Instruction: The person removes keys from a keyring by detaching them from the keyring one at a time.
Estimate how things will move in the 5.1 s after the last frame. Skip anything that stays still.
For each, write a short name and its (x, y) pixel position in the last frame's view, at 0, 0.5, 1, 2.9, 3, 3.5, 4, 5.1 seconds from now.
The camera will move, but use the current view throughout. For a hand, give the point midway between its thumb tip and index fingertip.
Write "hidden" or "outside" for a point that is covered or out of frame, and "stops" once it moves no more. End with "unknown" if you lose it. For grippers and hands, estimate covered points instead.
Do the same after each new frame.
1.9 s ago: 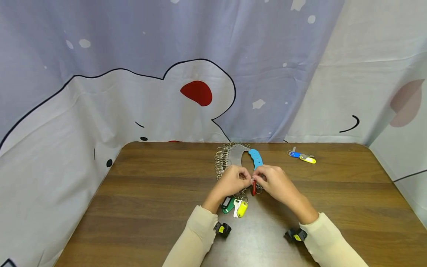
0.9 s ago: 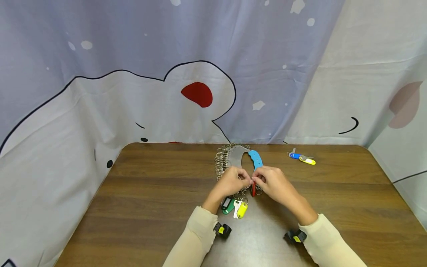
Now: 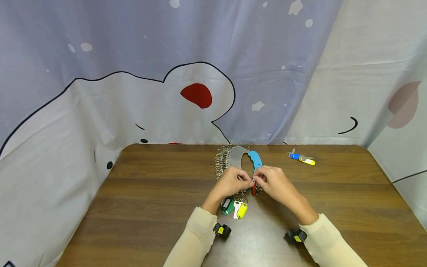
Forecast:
key with red tag: (254, 189) (255, 189) (255, 188) (271, 170) (275, 170) (295, 166) (307, 165) (317, 168)
left hand: (249, 183) (249, 184) (249, 184) (249, 177) (247, 175) (234, 169) (226, 172) (218, 182)
right hand: (250, 177) (249, 178) (252, 176) (271, 161) (274, 160) (293, 157) (304, 157) (309, 159)

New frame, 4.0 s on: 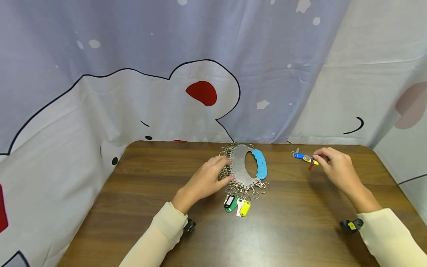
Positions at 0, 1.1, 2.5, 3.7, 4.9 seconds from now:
key with red tag: (312, 165) (322, 168) (310, 167) stops
key with yellow tag: (245, 208) (245, 208) (245, 208) (245, 208) (249, 201)
left hand: (229, 169) (222, 180) (230, 187) (239, 192) (243, 187)
right hand: (309, 156) (314, 158) (270, 170) (247, 195) (248, 187)

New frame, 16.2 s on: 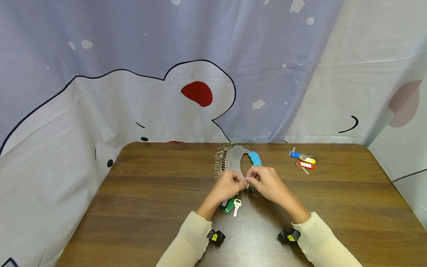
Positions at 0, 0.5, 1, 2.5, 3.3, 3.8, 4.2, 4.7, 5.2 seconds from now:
key with yellow tag: (249, 185) (250, 185) (253, 179) (275, 158) (309, 159) (319, 167) (317, 171) (302, 171) (295, 172)
left hand: (241, 185) (241, 187) (241, 192) (234, 180) (215, 187) (210, 192) (211, 195) (214, 197) (217, 192)
right hand: (243, 177) (245, 177) (251, 170) (277, 152) (310, 152) (319, 161) (311, 166) (294, 168) (288, 169)

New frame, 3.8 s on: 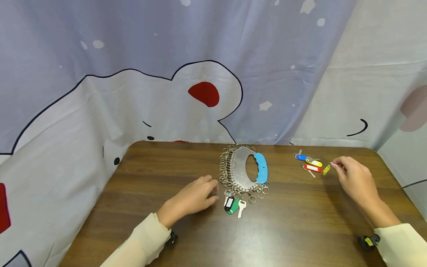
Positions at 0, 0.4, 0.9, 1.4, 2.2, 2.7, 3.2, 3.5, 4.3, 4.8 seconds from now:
key with yellow tag: (327, 170) (324, 174) (309, 174) (301, 175) (305, 175) stops
key with green tag: (235, 207) (235, 207) (235, 207) (235, 207) (235, 207) (235, 207) (236, 207) (238, 208) (246, 200) (251, 197)
left hand: (215, 193) (216, 196) (219, 198) (222, 193) (230, 191) (228, 187) (230, 190) (232, 192) (242, 190) (247, 189)
right hand: (327, 164) (318, 169) (301, 170) (294, 171) (268, 173) (245, 188) (241, 195) (246, 196) (251, 191) (251, 185)

